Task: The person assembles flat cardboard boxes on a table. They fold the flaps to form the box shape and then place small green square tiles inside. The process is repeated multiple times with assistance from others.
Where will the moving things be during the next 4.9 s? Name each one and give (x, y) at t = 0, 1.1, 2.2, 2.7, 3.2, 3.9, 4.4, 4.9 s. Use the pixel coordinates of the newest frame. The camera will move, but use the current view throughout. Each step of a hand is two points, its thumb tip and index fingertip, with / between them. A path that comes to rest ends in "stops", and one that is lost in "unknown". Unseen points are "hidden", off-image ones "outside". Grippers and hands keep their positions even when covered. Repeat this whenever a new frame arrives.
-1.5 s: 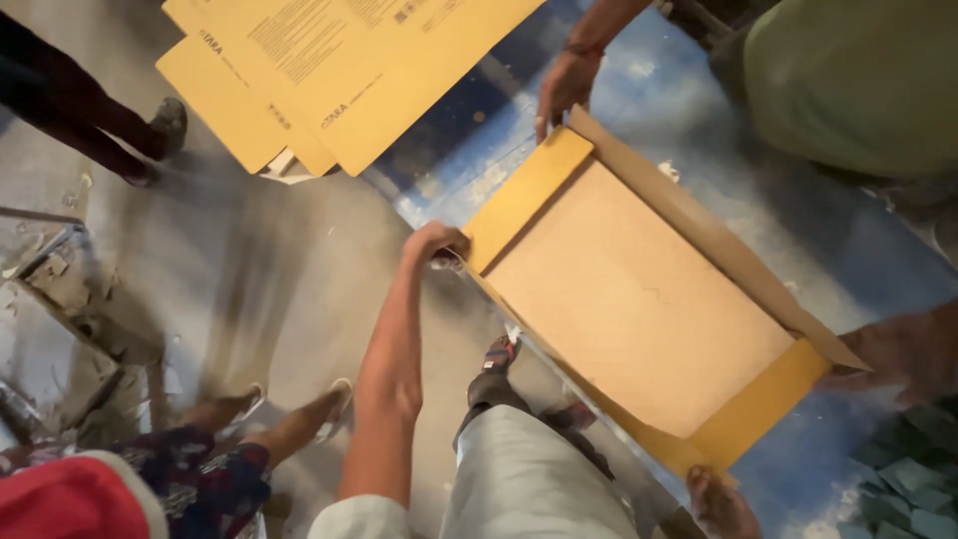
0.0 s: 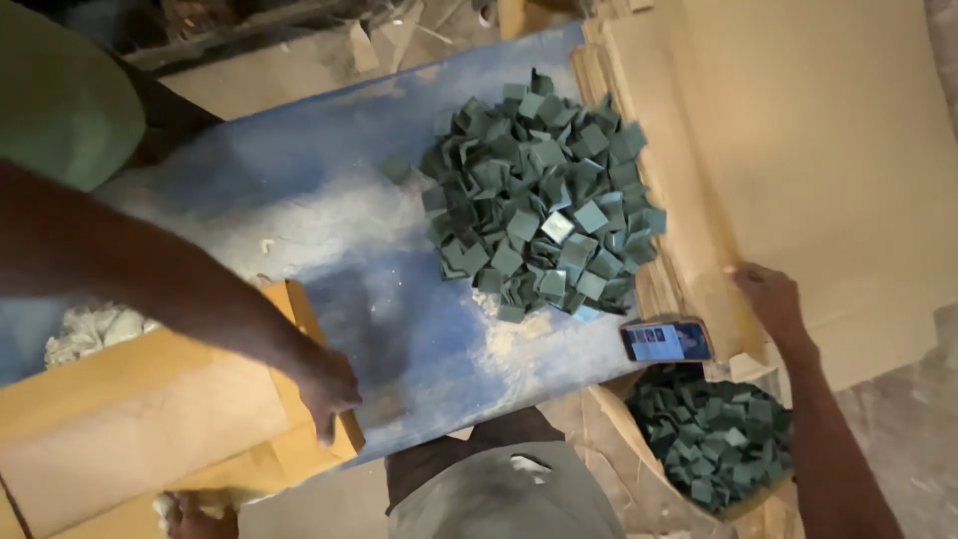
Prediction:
yellow and brown cardboard box blank: (816, 180) outside outside (65, 497) (108, 459) stops
small green square piece: hidden hidden hidden hidden (516, 354) (472, 429) outside (428, 463)
left hand: (196, 503)/(160, 487) outside (249, 499)/outside (238, 492)/outside outside (462, 437)/(460, 424) outside (433, 465)/(416, 451)
right hand: (730, 269)/(737, 267) outside outside/(201, 513) (464, 487)/(465, 473) (512, 335)/(513, 346) (478, 440)/(479, 447) (444, 369)/(443, 349) (498, 342)/(515, 356)

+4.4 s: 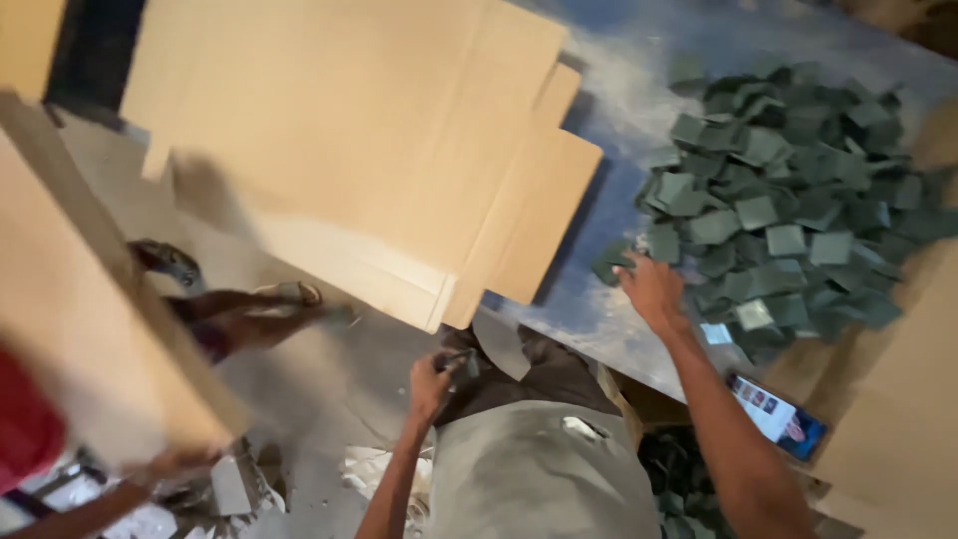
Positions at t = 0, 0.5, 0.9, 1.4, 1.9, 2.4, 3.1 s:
small green square piece: (461, 364) (551, 326) (627, 298) (430, 344) (444, 356) (419, 338) (430, 374)
small green square piece: hidden (681, 280) (651, 312) (558, 363) (557, 351) (529, 316) (570, 326)
left hand: (462, 358)/(459, 353) (556, 331)/(548, 310) (602, 316)/(645, 298) (433, 342)/(437, 326) (438, 365)/(445, 356) (425, 338)/(424, 331) (422, 369)/(420, 363)
right hand: (616, 268)/(626, 252) (691, 285)/(697, 307) (652, 313)/(661, 348) (558, 382)/(562, 360) (558, 358)/(553, 347) (522, 317)/(528, 311) (567, 319)/(570, 317)

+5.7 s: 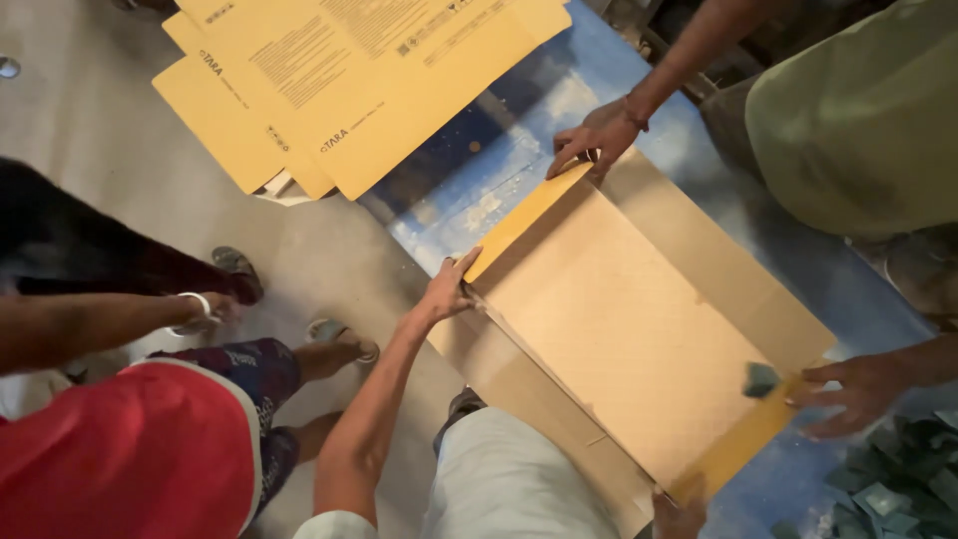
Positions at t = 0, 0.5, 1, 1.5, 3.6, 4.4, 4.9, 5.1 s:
yellow and brown cardboard box blank: (629, 337) (609, 330) (628, 340) (634, 346) (593, 344) (809, 317) hidden hidden
yellow and brown cardboard box blank: hidden hidden hidden hidden outside outside (719, 417) (574, 355)
left hand: (479, 309)/(479, 247) (462, 273)/(443, 262) (462, 287)/(435, 273) (468, 284)/(454, 293) (530, 408)/(543, 377) outside (581, 426)/(566, 375) (453, 401)/(420, 366)
right hand: (669, 503)/(694, 487) (676, 482)/(671, 471) (663, 510)/(647, 505) (657, 501)/(633, 506) outside unknown

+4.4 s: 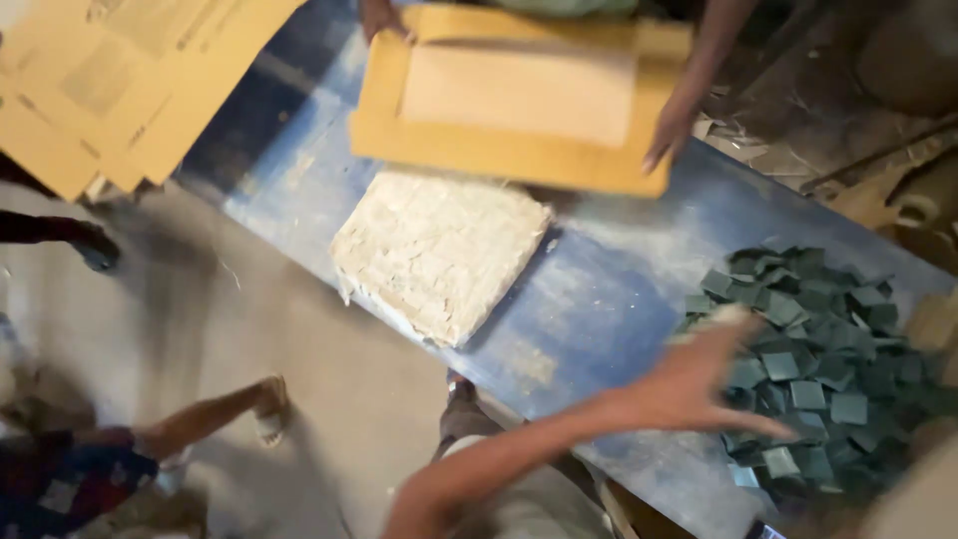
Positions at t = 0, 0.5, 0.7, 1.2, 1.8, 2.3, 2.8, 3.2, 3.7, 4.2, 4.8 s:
yellow and brown cardboard box blank: (745, 370) (527, 238) (418, 232) (433, 231) (405, 219) (448, 214) stops
small green square piece: (655, 368) (655, 368) (655, 368) (655, 368) (655, 368) (654, 399) (705, 444) (731, 434) (581, 437) (478, 448) (240, 262)
small green square piece: hidden hidden hidden hidden hidden hidden hidden (766, 460) (723, 453) (507, 369) (546, 372)
left hand: (764, 430)/(751, 316) (382, 283)/(353, 240) (309, 306)/(271, 284) (410, 354)/(369, 342) (397, 284)/(372, 297) (481, 390)/(451, 352) (707, 440)/(704, 427) (742, 438)/(733, 427) (584, 445)/(582, 432) (480, 461)/(491, 441) (233, 250)/(239, 253)

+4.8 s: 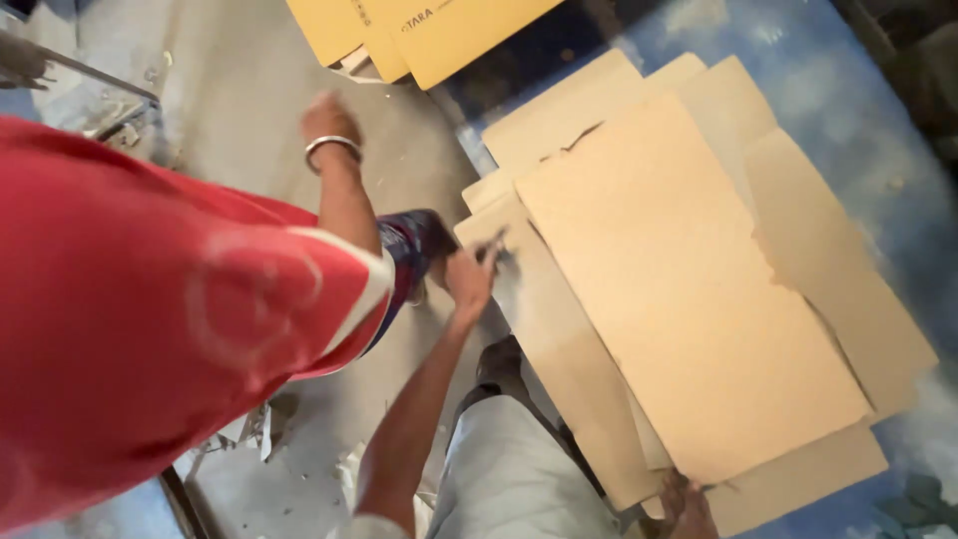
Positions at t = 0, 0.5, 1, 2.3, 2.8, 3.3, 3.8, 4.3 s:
yellow and brown cardboard box blank: (689, 292) (689, 292) (689, 292) (689, 292) (689, 292) (689, 292) (623, 277) (624, 274)
small green square piece: (491, 250) (491, 173) (480, 167) (473, 174) (476, 178) (482, 175) (478, 166) hidden
small green square piece: (677, 482) (662, 470) (649, 460) (642, 454) (636, 455) (631, 457) (628, 457) hidden
left hand: (502, 242)/(496, 241) (501, 178)/(489, 184) (491, 168)/(482, 176) (480, 173)/(463, 164) (480, 172)/(460, 156) (485, 169)/(466, 154) (482, 166)/(466, 166) (480, 183)/(492, 151)
right hand: (696, 476)/(683, 465) (679, 470)/(673, 466) (662, 462)/(660, 458) (633, 487)/(638, 486) (635, 466)/(640, 466) (632, 468)/(636, 469) (628, 465)/(640, 458) (620, 444)/(624, 438)

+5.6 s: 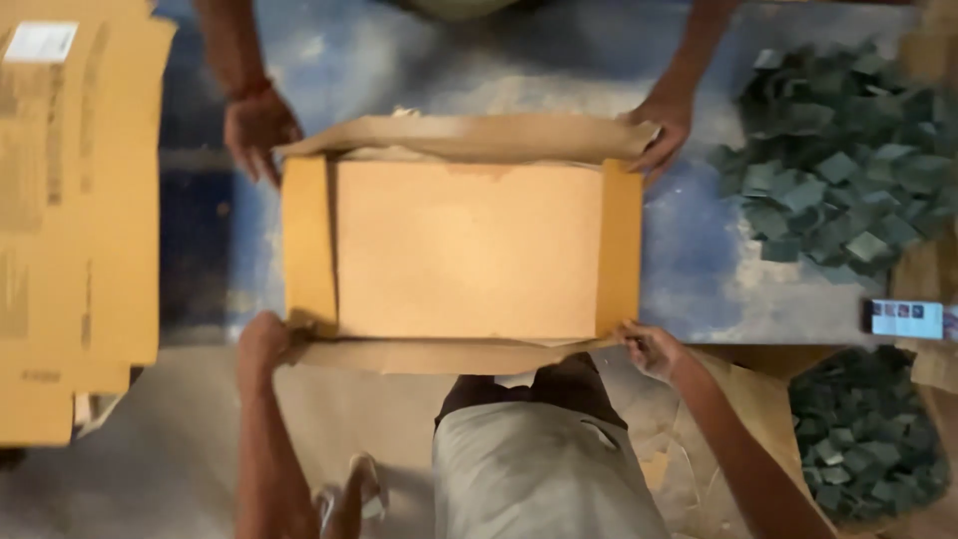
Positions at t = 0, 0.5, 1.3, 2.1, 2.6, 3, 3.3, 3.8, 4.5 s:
yellow and brown cardboard box blank: (464, 247) (447, 269) (450, 234) (491, 89) (491, 89) hidden hidden hidden hidden
yellow and brown cardboard box blank: hidden outside outside outside (781, 85) (446, 238) (409, 287) (417, 268) (441, 210)
left hand: (298, 322)/(282, 334) (467, 389)/(411, 372) (481, 313)/(447, 288) (631, 227)/(614, 185) (761, 117)/(744, 31) (434, 339)/(387, 340) (433, 366)/(387, 387) (506, 300)/(459, 334) (481, 294)/(426, 323)
right hand: (629, 323)/(622, 332) (616, 346)/(600, 336) outside (673, 201)/(673, 167) (710, 300)/(684, 271) (557, 357)/(537, 342) (526, 306)/(511, 280) (532, 297)/(517, 261) (655, 339)/(656, 330)

